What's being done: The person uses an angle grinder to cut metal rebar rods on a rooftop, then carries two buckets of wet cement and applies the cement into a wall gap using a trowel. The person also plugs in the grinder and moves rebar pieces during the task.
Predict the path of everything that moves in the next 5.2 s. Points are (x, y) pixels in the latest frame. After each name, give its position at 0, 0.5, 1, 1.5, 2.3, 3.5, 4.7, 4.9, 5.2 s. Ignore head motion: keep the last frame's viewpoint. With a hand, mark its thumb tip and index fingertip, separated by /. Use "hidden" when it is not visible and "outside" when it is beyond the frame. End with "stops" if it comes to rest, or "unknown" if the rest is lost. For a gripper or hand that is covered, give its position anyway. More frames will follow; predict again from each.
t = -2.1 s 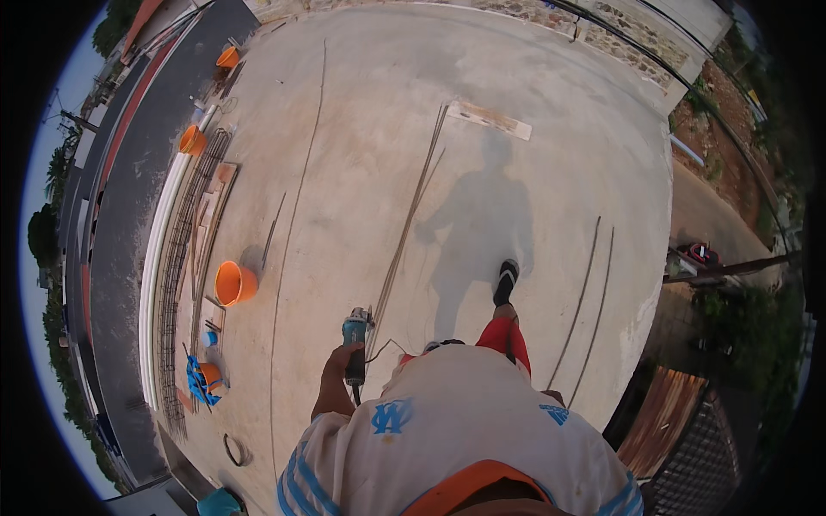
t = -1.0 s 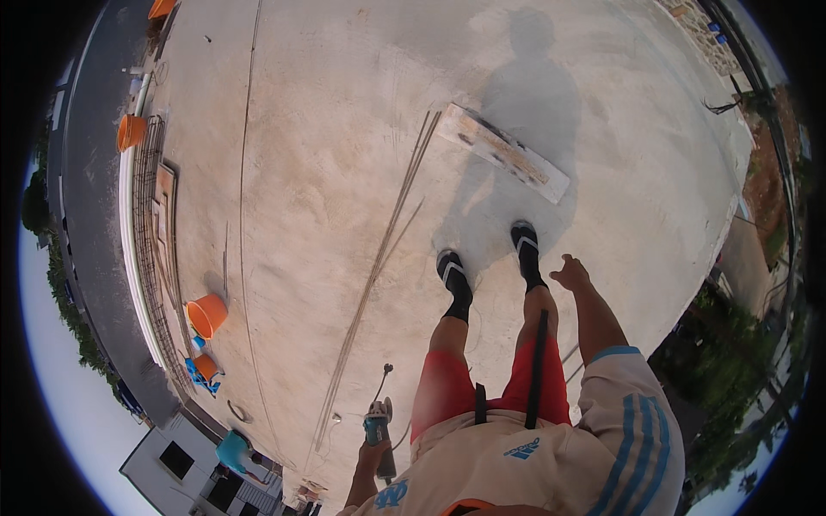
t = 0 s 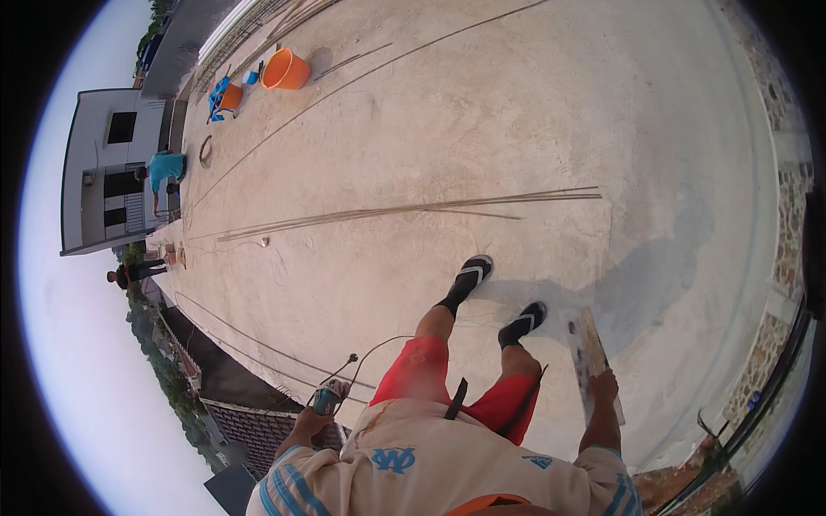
teal angle grinder: (324, 401) (375, 448) (327, 406) (295, 398) (235, 361) (175, 272) (217, 222) stops
long whitish wooden float: (595, 365) (512, 309) (410, 242) (317, 233) (254, 241) (207, 237) (258, 194) stops
black power plug with cord: (352, 357) (380, 402) (312, 429) hidden hidden (175, 264) (216, 215) hidden hidden
left hand: (332, 420)/(322, 414) (380, 442)/(377, 442) (319, 407)/(329, 412) (282, 388)/(290, 391) (227, 359)/(232, 360) (169, 270)/(172, 272) (213, 220)/(216, 221) stops
right hand: (593, 378)/(605, 376) (596, 381)/(606, 378) (413, 263)/(430, 258) (300, 230)/(309, 223) (241, 244)/(247, 241) (202, 240)/(207, 238) (249, 221)/(253, 219) stops

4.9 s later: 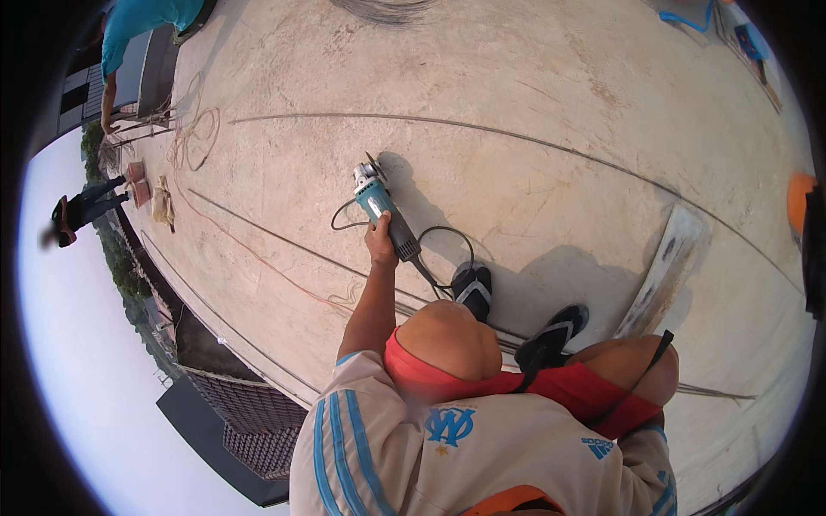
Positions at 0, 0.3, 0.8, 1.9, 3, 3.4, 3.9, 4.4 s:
teal angle grinder: (381, 209) (392, 203) (404, 200) stops
long whitish wooden float: (662, 273) (661, 266) (663, 266) (665, 264) (694, 201) stops
long thin rebar rod: (581, 155) (581, 155) (581, 155) (689, 198) (623, 177) (635, 178) (636, 176) (645, 174)
left hand: (385, 213)/(389, 213) (404, 206)/(396, 206) (427, 229)/(410, 213) (546, 136)/(515, 136) (535, 158)/(526, 149) (536, 150)/(525, 145) (535, 146)/(526, 142) (533, 140)/(524, 138)
right hand: (631, 350)/(642, 351) (627, 357)/(637, 358) (624, 344)/(634, 344) (629, 312)/(644, 307) (680, 255)/(695, 255) (679, 258)/(693, 261) (679, 255)/(692, 260) (672, 252)/(682, 259)

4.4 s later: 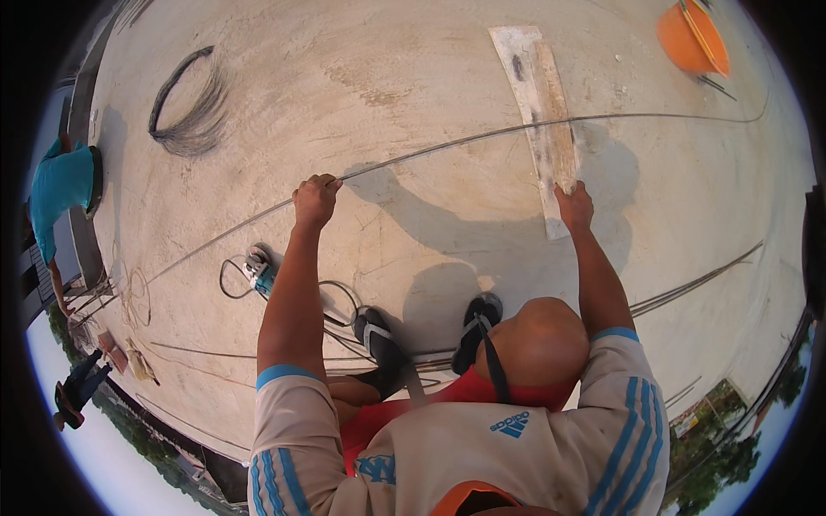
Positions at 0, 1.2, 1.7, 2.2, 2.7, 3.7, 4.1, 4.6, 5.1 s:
teal angle grinder: (262, 273) (262, 273) (262, 273) (262, 273) (262, 273) (262, 273) (262, 273) (272, 278) (209, 270)
long whitish wooden float: (545, 126) (551, 156) stops
white extension socket with orange wire: (601, 347) (601, 347) (601, 347) (601, 347) (601, 347) (601, 347) (611, 338) (586, 326) (663, 400)
left hand: (339, 181)/(335, 183) (361, 246)/(348, 247) (317, 515)/(315, 511) outside outside (325, 445)/(323, 443) (305, 294)/(278, 296) (299, 286)/(277, 292) (231, 291)/(230, 279)
right hand: (555, 189)/(574, 188) (530, 387)/(527, 389) (610, 448)/(607, 444) (589, 493)/(588, 481) outside (571, 380)/(582, 375) (600, 336)/(603, 340) (576, 336)/(580, 332) (628, 429)/(639, 411)

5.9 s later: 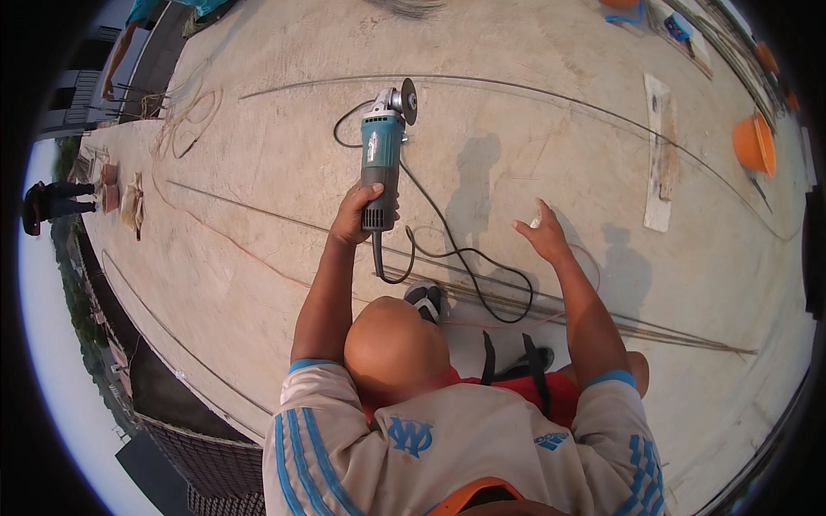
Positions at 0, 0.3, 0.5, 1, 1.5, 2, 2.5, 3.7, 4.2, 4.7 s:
teal angle grinder: (381, 155) (542, 154) (638, 183) (715, 272) (651, 294) (660, 287) (655, 291) (660, 279) stops
white extension socket with orange wire: (536, 223) (541, 234) (544, 241) stops
black power plug with cord: (396, 139) (396, 139) (396, 139) (392, 139) (392, 139) (397, 139) (403, 144) (410, 160) (583, 183) (563, 197)
left hand: (376, 185)/(390, 184) (505, 192)/(519, 193) (585, 198)/(583, 231) (425, 207)/(415, 204) (314, 198)/(297, 216) (350, 216)/(329, 224) (398, 212)/(380, 209) (399, 158)/(393, 157) (611, 213)/(599, 200) (586, 222)/(572, 211)
right hand: (515, 228)/(536, 204) (543, 178)/(507, 152) (641, 178)/(605, 163) (718, 258)/(707, 259) (647, 284)/(639, 288) (657, 277)/(648, 283) (652, 281)/(642, 289) (784, 296)/(784, 301) (648, 254)/(665, 204) (727, 305)/(718, 308)

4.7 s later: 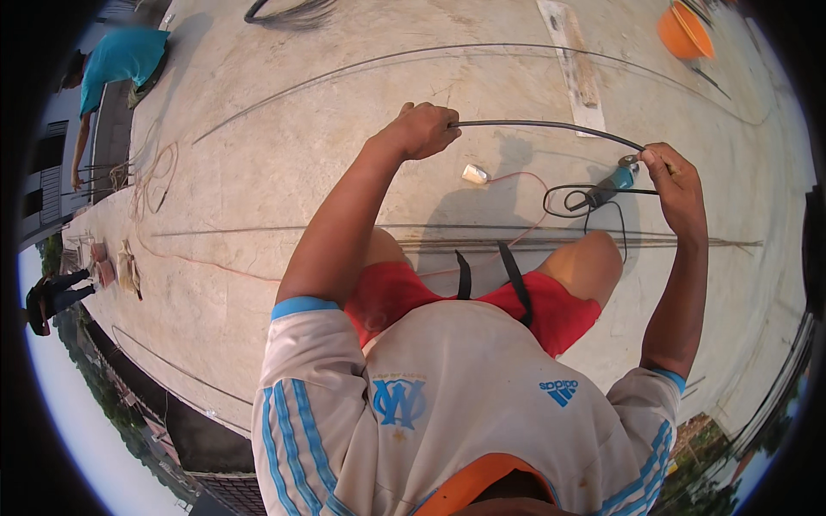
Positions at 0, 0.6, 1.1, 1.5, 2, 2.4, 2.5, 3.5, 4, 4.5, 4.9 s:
white extension socket with orange wire: (475, 174) (475, 174) (475, 174) (474, 178) (477, 170) (499, 152) (503, 153) (519, 172) (551, 178) (565, 167) (582, 170)
black power plug with cord: (454, 124) (534, 173) (561, 148) (528, 193) (563, 194) (594, 160) (602, 153) (587, 171) (605, 177) (624, 183) (638, 188)
left hand: (464, 133)/(452, 129) (537, 186)/(532, 175) (466, 137)/(468, 149) (471, 163)/(466, 185) (480, 166)/(475, 167) (506, 165)/(500, 151) (506, 168)/(500, 154) (514, 188)/(511, 163) (533, 188)/(530, 164) (543, 173)/(540, 155) (562, 179)/(566, 157)
right hand: (642, 154)/(640, 165) (544, 175)/(540, 173) (554, 163)/(556, 166) (531, 210)/(531, 205) (562, 214)/(564, 205) (575, 172)/(578, 168) (577, 164)/(580, 161) (563, 172)/(562, 173) (563, 144)/(557, 144) (587, 151)/(581, 150) (611, 181)/(607, 175)

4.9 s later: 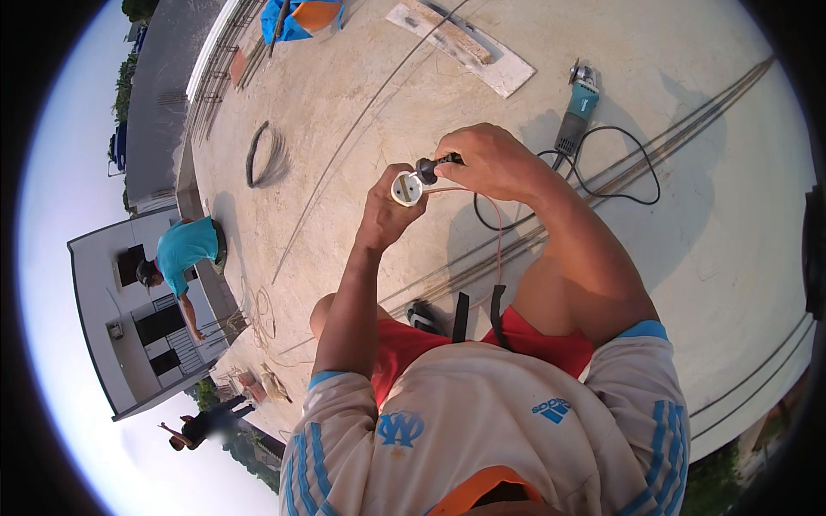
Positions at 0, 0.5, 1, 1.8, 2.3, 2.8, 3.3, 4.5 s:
teal angle grinder: (578, 110) (578, 110) (578, 110) (586, 108) (578, 103) (400, 42) (351, 66) (321, 79)
white extension socket with orange wire: (407, 188) (400, 205) (387, 240) (472, 303) (468, 301) hidden hidden hidden
black power plug with cord: (429, 169) (394, 205) (378, 241) (482, 307) (476, 300) hidden hidden hidden
left hand: (427, 197)/(417, 174) (419, 214)/(412, 193) (406, 246)/(401, 230) (471, 313)/(474, 299) (475, 267)/(473, 256) (466, 124)/(435, 81) (439, 174)/(414, 130) (332, 141)/(350, 119)
right hand: (445, 169)/(449, 161) (414, 203)/(424, 194) (398, 238)/(404, 232) (569, 119)/(595, 131) (566, 118)/(573, 122) (398, 82)/(435, 50) (333, 140)/(365, 85) (290, 86)/(319, 87)

